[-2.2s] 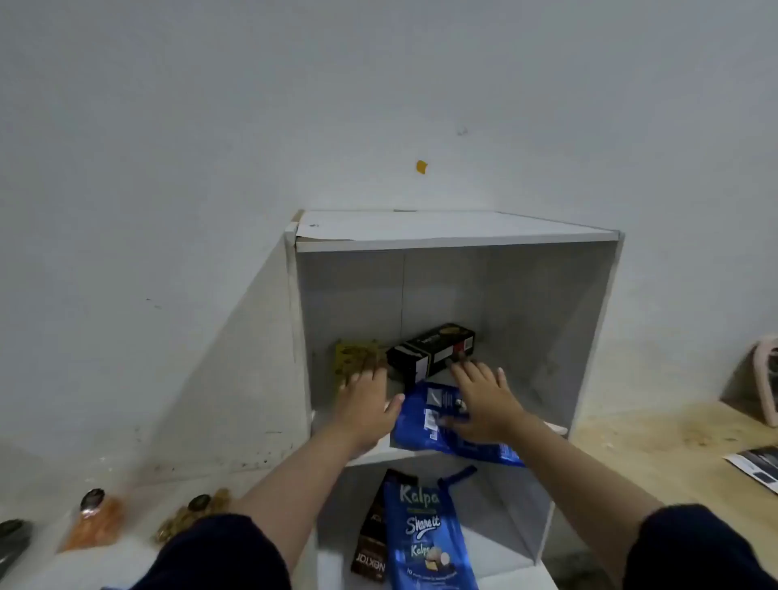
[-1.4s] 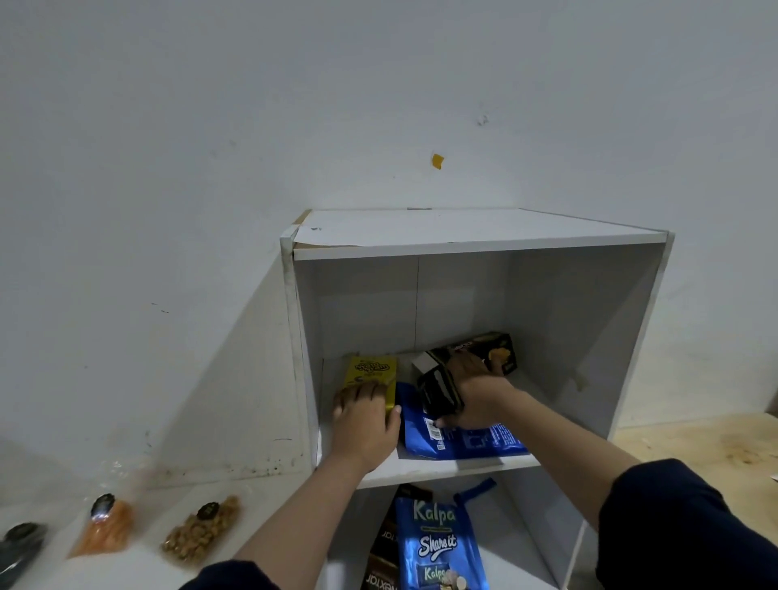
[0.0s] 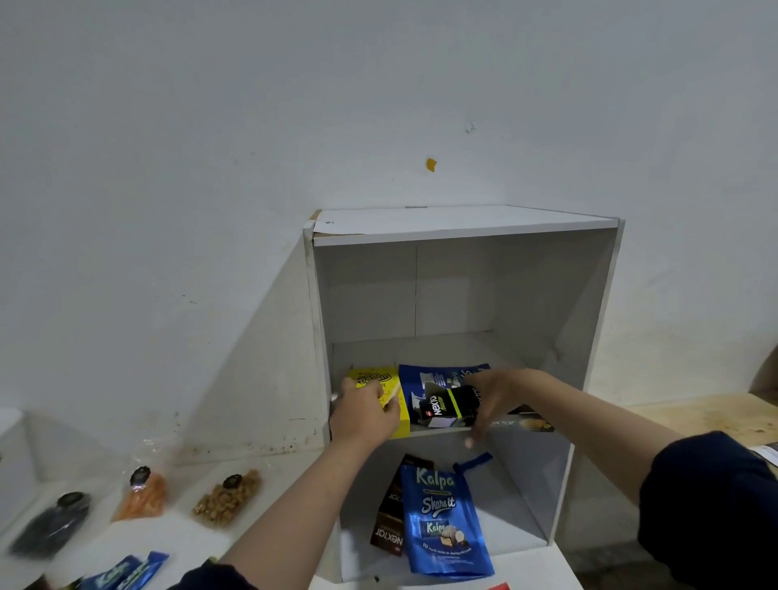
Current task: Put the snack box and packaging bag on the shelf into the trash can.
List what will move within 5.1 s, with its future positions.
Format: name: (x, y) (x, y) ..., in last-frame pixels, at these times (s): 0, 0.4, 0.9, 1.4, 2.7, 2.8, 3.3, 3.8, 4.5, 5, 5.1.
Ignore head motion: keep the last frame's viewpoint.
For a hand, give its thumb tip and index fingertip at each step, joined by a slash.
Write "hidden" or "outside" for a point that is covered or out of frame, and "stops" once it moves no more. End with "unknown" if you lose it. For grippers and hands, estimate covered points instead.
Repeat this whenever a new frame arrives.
yellow snack box: (379, 395) (386, 408) (380, 415) (380, 425) hidden hidden hidden hidden hidden outside outside
black Nextar snack box: (474, 408) (492, 418) (503, 431) (506, 446) outside hidden hidden hidden outside hidden hidden
blue snack pouch: (440, 384) (449, 389) (462, 384) (466, 407) outside hidden hidden hidden outside outside outside
left hand: (394, 396)/(381, 393) (406, 406)/(385, 396) (414, 423)/(368, 410) (421, 440)/(371, 443) unknown
right hand: (467, 443)/(461, 377) (492, 457)/(473, 396) (493, 449)/(489, 415) (495, 445)/(498, 407) unknown

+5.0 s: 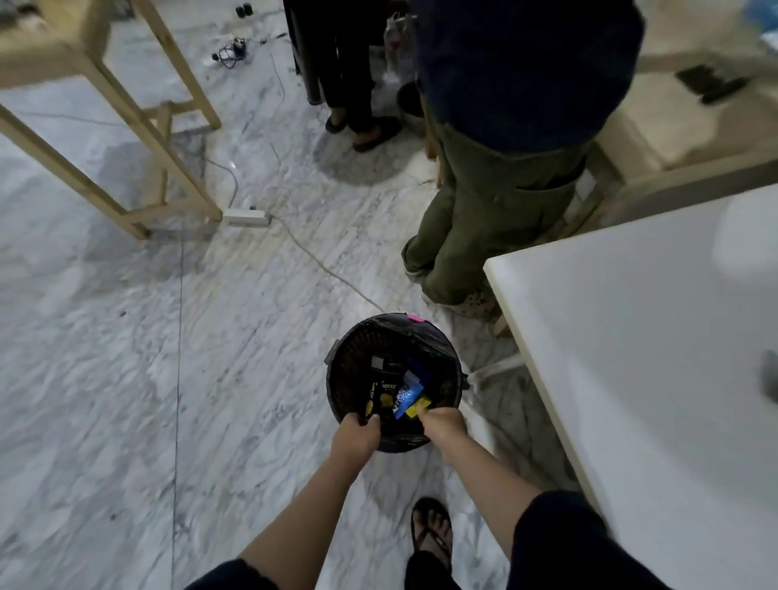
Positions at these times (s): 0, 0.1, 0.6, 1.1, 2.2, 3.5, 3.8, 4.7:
left hand: (376, 414)/(373, 428) (380, 433)/(375, 443) outside unknown
right hand: (415, 413)/(416, 423) (420, 433)/(420, 442) outside unknown

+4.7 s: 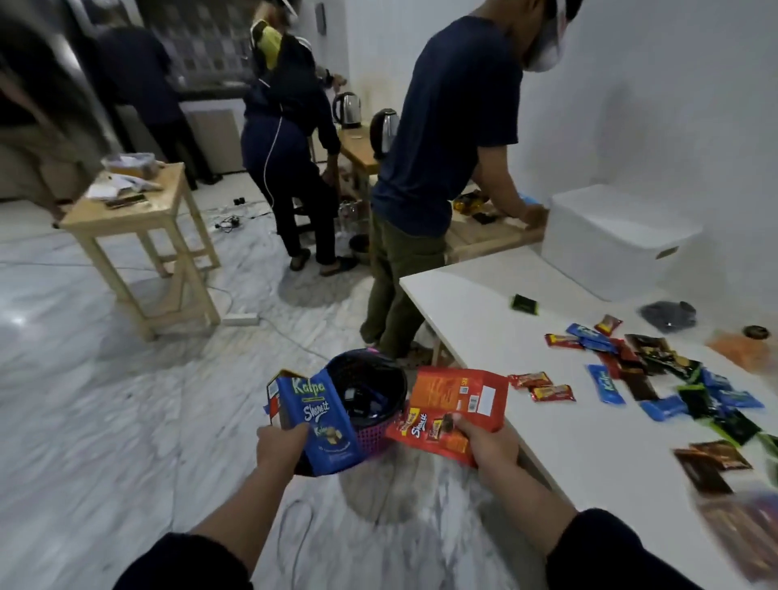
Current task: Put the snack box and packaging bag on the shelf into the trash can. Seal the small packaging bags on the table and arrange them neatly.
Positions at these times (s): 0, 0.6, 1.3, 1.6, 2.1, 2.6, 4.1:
blue Kalpa pouch with torn strip: (319, 421) (331, 386) (350, 386) (347, 389) (347, 389) hidden hidden
brown Nextar snack box: (278, 411) (302, 385) (344, 387) (335, 397) (335, 397) hidden hidden
red snack pouch: (450, 412) (398, 388) (375, 394) (374, 404) (374, 404) hidden hidden
left hand: (314, 424)/(286, 430) (324, 373)/(306, 383) (345, 363)/(333, 380) (335, 358)/(320, 368) (327, 351)/(322, 362) (411, 324)/(402, 335) (680, 301)/(661, 303)
right hand: (449, 414)/(469, 414) (386, 361)/(400, 365) (363, 353)/(380, 353) (364, 353)/(378, 353) (351, 352)/(359, 353) (429, 330)/(440, 330) (720, 351)/(721, 355)

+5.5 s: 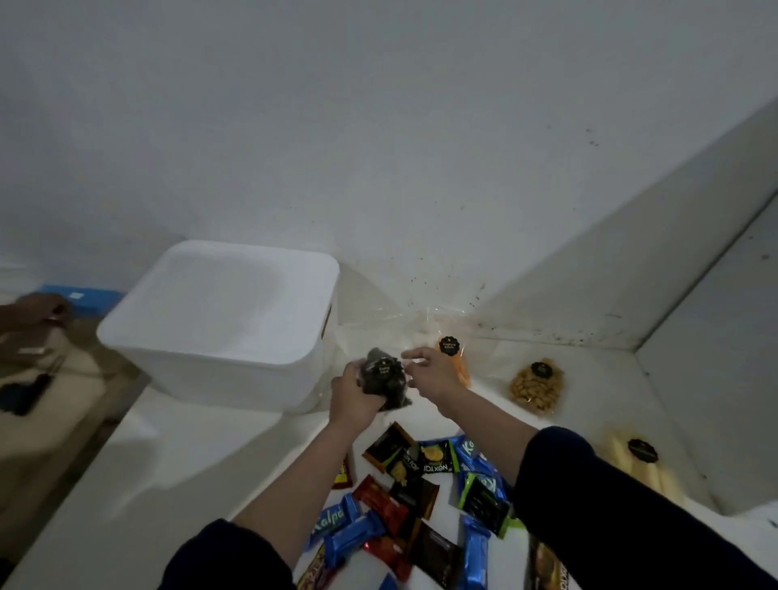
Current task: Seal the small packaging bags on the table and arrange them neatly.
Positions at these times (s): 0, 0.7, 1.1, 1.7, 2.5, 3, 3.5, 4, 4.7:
clear bag of dark snacks: (383, 378) (479, 419) (555, 507) (636, 506) (643, 513) (666, 532) (671, 549) (672, 552) (656, 558)
left hand: (385, 401)/(369, 365) (436, 343)/(454, 346) (558, 387)/(575, 387) (641, 375)/(659, 386) (667, 383)/(690, 407) (698, 389)/(720, 410) (696, 412)/(719, 435) (677, 420)/(697, 446) (679, 419)/(672, 431)
right hand: (405, 361)/(400, 358) (522, 373)/(519, 356) (615, 406)/(610, 373) (707, 400)/(693, 395) (709, 398)/(696, 400) (737, 402)/(733, 410) (727, 419)/(709, 420) (714, 419)/(698, 425) (722, 431)/(718, 434)

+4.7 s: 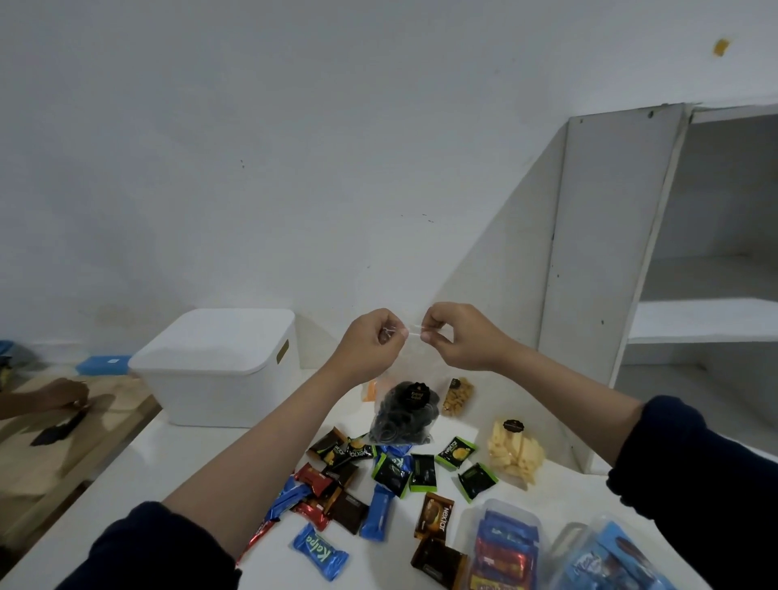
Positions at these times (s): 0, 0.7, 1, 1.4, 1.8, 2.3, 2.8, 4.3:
left hand: (402, 330)/(401, 337) (407, 334)/(404, 341) (412, 336)/(410, 340) (405, 333)/(403, 339) (409, 332)/(409, 337) (409, 331)/(409, 336) (409, 327)/(405, 332) (403, 374)/(405, 383)
right hand: (424, 334)/(425, 337) (419, 334)/(422, 336) (417, 337)/(420, 338) (420, 332)/(424, 334) (415, 338)/(418, 341) (420, 335)/(427, 338) (420, 329)/(430, 333) (406, 394)/(413, 392)

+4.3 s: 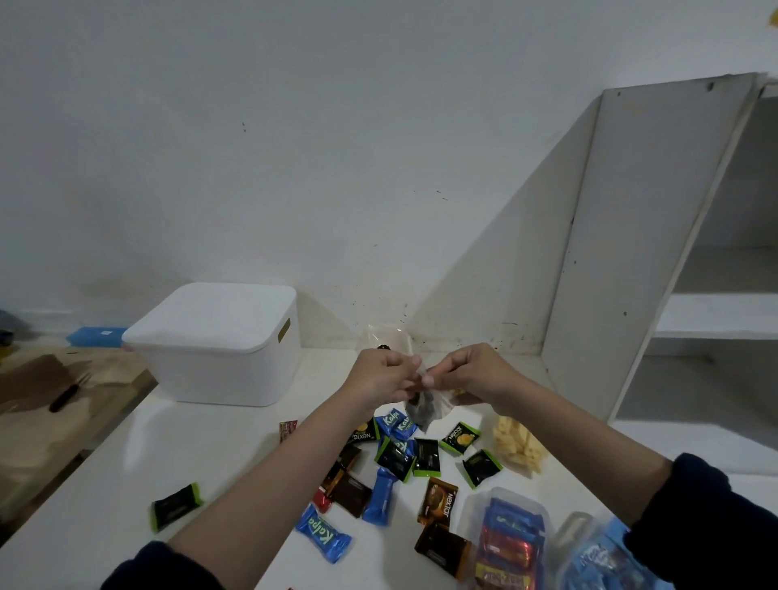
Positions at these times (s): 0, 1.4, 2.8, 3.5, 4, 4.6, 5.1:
clear bag of dark snacks: (427, 404) (405, 430) (336, 380) stops
clear bag of orange snacks: (385, 349) (385, 349) (385, 349) (383, 359) (363, 348) (305, 361) (301, 363)
left hand: (419, 360)/(420, 369) (392, 372)/(386, 375) (321, 380)/(314, 370) (381, 353)/(376, 350) (356, 324)/(356, 326) (301, 306)/(305, 311) (294, 300)/(299, 306)
right hand: (423, 382)/(429, 380) (418, 375)/(420, 379) (337, 379)/(351, 371) (396, 354)/(408, 351) (380, 335)/(393, 329) (347, 309)/(344, 314) (350, 310)/(344, 316)

